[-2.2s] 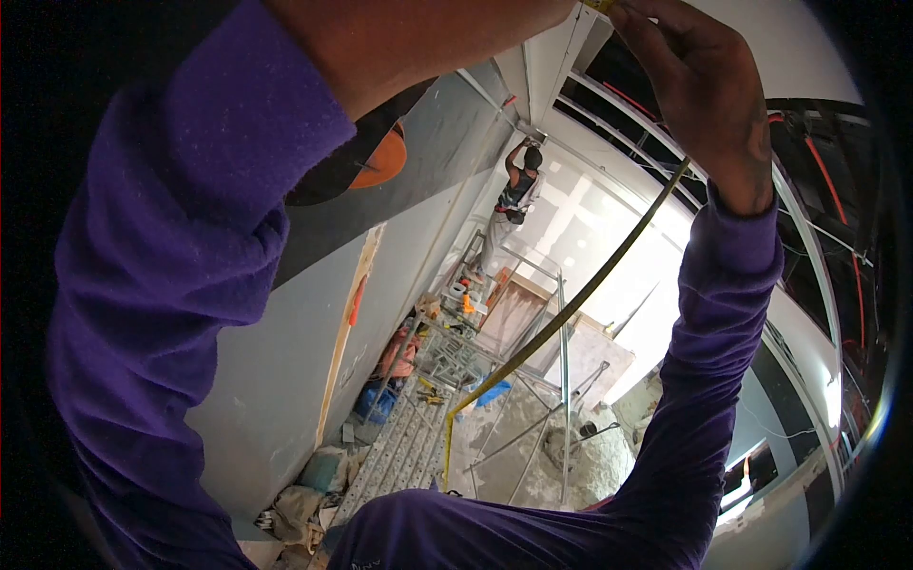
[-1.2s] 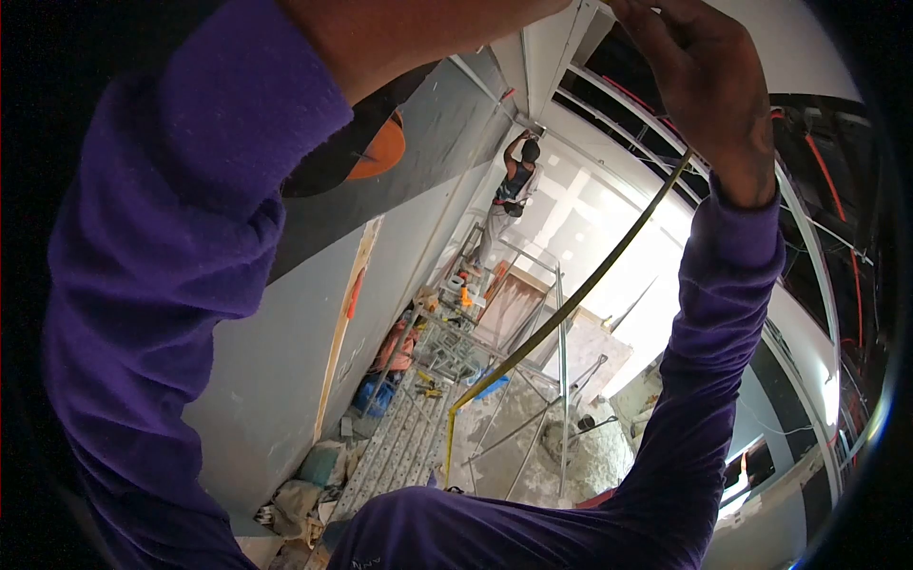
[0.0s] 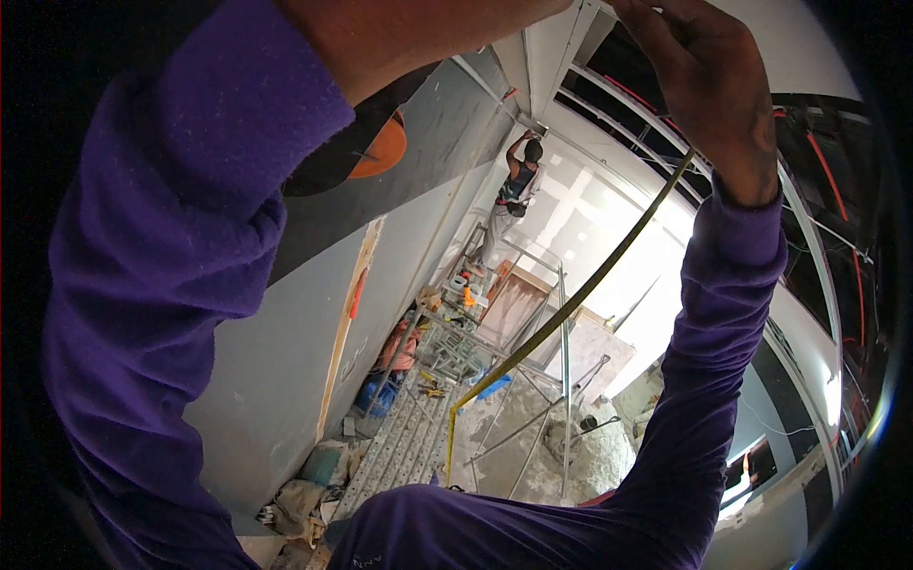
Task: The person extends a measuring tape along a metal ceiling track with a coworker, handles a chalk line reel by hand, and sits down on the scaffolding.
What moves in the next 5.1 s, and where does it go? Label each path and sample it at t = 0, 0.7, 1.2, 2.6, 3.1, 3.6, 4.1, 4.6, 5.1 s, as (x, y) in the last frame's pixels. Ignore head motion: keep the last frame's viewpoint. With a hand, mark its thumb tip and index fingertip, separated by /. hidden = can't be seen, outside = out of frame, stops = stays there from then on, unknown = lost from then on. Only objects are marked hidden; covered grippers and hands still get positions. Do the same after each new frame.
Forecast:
yellow and orange tape measure: (592, 282) (629, 277) (475, 385) (447, 522) (470, 523) (476, 538) hidden hidden hidden
black and orange chalk line reel: (364, 147) (431, 145) (437, 339) (367, 466) (389, 449) (405, 448) (415, 430) (480, 420) (498, 391)
left hand: outside (579, 17)/outside (483, 216)/(450, 210) (395, 408)/(405, 420) (415, 403)/(425, 416) (433, 408)/(439, 420) (434, 384)/(436, 397) (444, 376)/(437, 382) (461, 356)/(476, 370)
right hand: (629, 4)/(617, 2) (709, 76)/(703, 62) (487, 385)/(494, 367) (467, 534)/(454, 540) (470, 530)/(473, 539) (479, 535)/(492, 550) (485, 461)/(479, 466) (496, 425)/(476, 430) (513, 398)/(493, 400)

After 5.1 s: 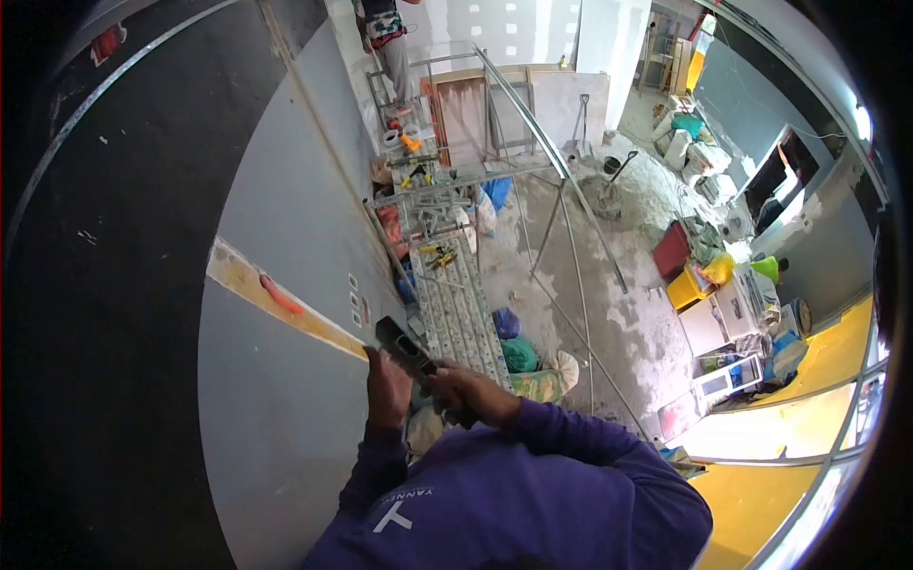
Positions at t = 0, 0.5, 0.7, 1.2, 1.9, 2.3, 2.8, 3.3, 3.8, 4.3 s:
black and orange chalk line reel: (421, 368) (453, 332) (472, 376) (496, 300) (483, 345) (493, 314) (482, 376) (496, 361) (526, 360) (524, 364)
left hand: (362, 344)/(398, 330) (437, 327)/(452, 330) (474, 329)/(482, 327) (497, 305)/(490, 278) (506, 302)/(505, 290) (495, 298)/(485, 283) (512, 279)/(508, 270) (518, 287)/(515, 264) (558, 300)/(550, 274) (551, 315)/(546, 291)
right hand: (441, 370)/(426, 375) (471, 440)/(444, 378) (491, 355)/(487, 295) (509, 309)/(509, 262) (508, 312)/(524, 251) (509, 319)/(518, 271) (513, 381)/(506, 316) (536, 376)/(528, 309) (560, 350)/(564, 290) (560, 326)/(581, 278)

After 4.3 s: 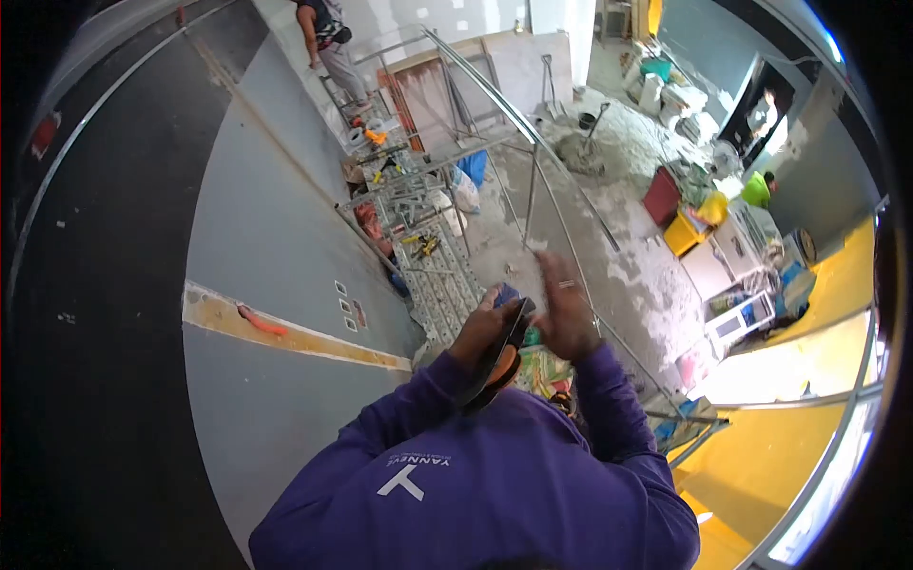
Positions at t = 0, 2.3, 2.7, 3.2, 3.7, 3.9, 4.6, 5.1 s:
black and orange chalk line reel: (499, 356) (471, 347) (463, 373) (492, 405) (470, 403) (459, 397) (531, 381) (489, 392)
left hand: (519, 300)/(512, 272) (515, 321)/(509, 336) (519, 335)/(510, 347) (520, 344)/(515, 339) (510, 360)/(504, 353) (514, 359)/(507, 351) (528, 368)/(521, 362) (534, 368)/(528, 364)
right hand: (526, 312)/(542, 255) (545, 334)/(565, 300) (541, 344)/(560, 308) (514, 356)/(525, 314) (541, 359)/(547, 311) (555, 354)/(553, 320) (585, 371)/(593, 337) (579, 369)/(586, 346)

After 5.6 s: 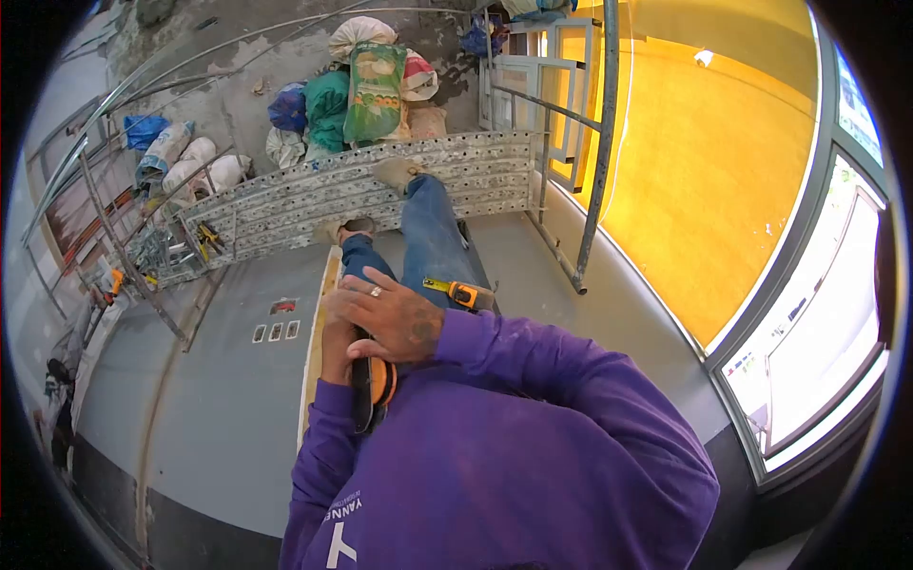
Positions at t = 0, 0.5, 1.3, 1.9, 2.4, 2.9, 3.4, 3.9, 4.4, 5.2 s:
black and orange chalk line reel: (371, 389) (339, 363) (274, 379) (316, 394) (340, 417) (346, 448) (273, 451) (237, 459) (220, 509) (168, 529)
left hand: (349, 297)/(348, 280) (319, 301)/(320, 287) (256, 344)/(257, 336) (302, 370)/(298, 361) (331, 384)/(323, 374) (314, 396)/(302, 382) (266, 396)/(266, 387) (241, 387)/(246, 380) (221, 417)/(224, 409) (198, 438)/(205, 432)
right hand: (349, 356)/(332, 303) (456, 316)/(446, 273) outside outside (661, 351)/(676, 344) (496, 414)/(497, 400) (260, 443)/(242, 426) (232, 452)/(207, 438) (210, 451)/(193, 424) (157, 416)/(160, 404)

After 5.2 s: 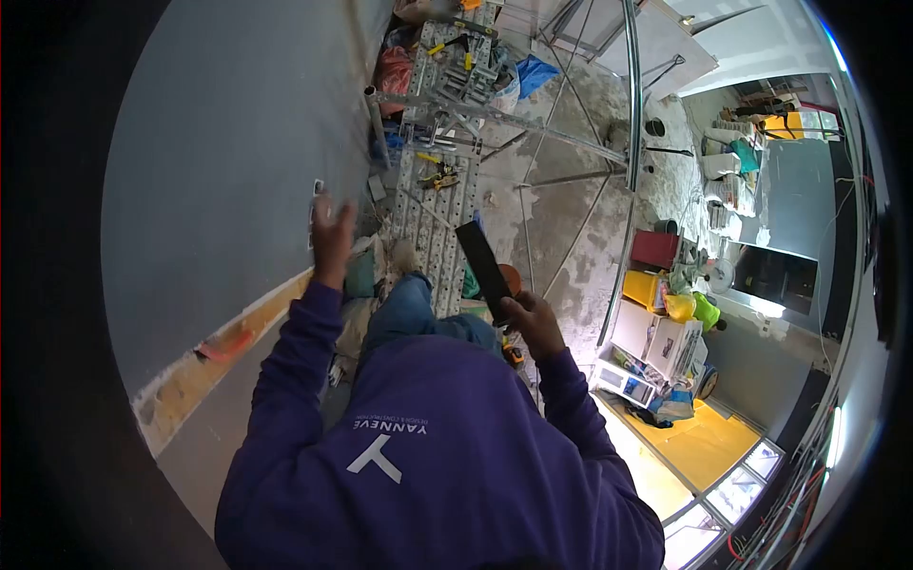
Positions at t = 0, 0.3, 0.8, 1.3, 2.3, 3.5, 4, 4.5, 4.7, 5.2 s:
black and orange chalk line reel: (488, 272) outside outside hidden outside hidden (398, 164) hidden hidden hidden
left hand: (350, 201)/(335, 193) (213, 122)/(189, 110) (151, 60)/(130, 48) unknown
right hand: (506, 299)/(503, 302) (529, 252)/(525, 260) (539, 175)/(536, 187) (564, 124)/(558, 138) (505, 160)/(507, 166) unknown

